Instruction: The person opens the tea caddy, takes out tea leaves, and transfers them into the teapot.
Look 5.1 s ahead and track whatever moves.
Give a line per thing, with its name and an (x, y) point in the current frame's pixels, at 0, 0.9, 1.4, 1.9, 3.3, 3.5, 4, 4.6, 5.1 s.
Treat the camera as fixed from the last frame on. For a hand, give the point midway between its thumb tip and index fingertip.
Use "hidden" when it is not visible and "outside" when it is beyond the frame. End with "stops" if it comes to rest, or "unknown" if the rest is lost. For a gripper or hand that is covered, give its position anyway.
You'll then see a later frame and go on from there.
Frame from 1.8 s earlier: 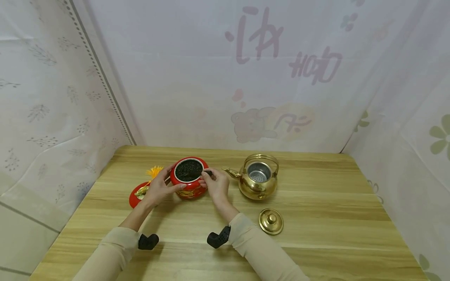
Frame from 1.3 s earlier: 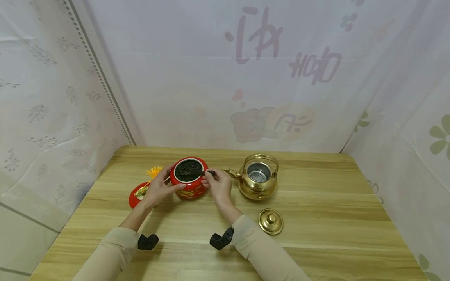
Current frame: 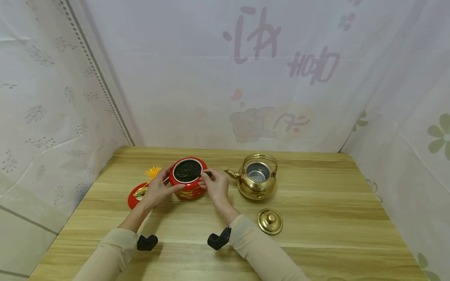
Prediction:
black-handled tea scoop: (199, 173) (198, 173) (201, 172) (203, 168) (229, 158) (239, 159) (263, 168) (285, 174) (284, 172)
right hand: (195, 174) (198, 173) (203, 171) (206, 168) (240, 160) (251, 163) (275, 172) (297, 178) (295, 174)

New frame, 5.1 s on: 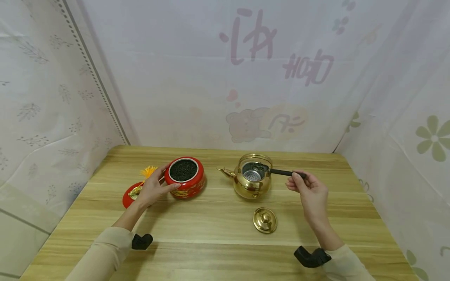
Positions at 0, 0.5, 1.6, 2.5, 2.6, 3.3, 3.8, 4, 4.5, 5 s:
black-handled tea scoop: (278, 172) (276, 170) (272, 167) (267, 169) (267, 169) (268, 169) (273, 169) (276, 169) (265, 165) (227, 162)
right hand: (289, 174) (283, 171) (273, 165) (265, 164) (265, 164) (267, 165) (277, 166) (283, 167) (275, 165) (234, 160)

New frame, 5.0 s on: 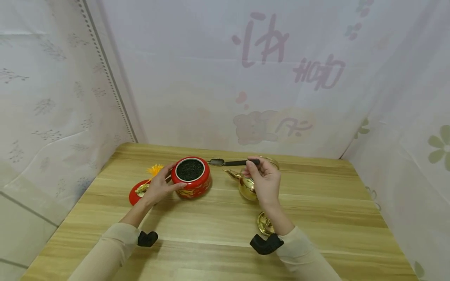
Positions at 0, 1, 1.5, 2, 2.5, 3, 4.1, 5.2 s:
black-handled tea scoop: (234, 162) (205, 167) (203, 166) (203, 169) (202, 170) (201, 171) (203, 171) (204, 164)
right hand: (242, 161) (204, 161) (199, 163) (199, 166) (197, 169) (198, 170) (204, 169) (209, 163)

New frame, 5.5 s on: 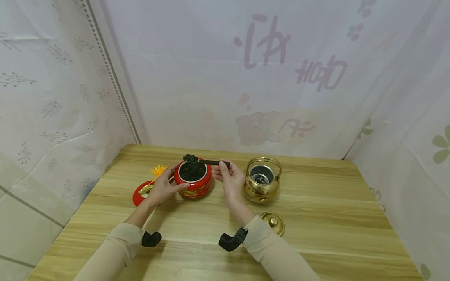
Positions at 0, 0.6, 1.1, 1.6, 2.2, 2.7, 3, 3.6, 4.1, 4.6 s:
black-handled tea scoop: (207, 162) (212, 160) (220, 160) (237, 160) (265, 165) (284, 173) (285, 175) (282, 177) (280, 178) (279, 179)
right hand: (214, 162) (219, 161) (228, 161) (246, 162) (276, 166) (295, 174) (297, 176) (291, 178) (287, 179) (285, 180)

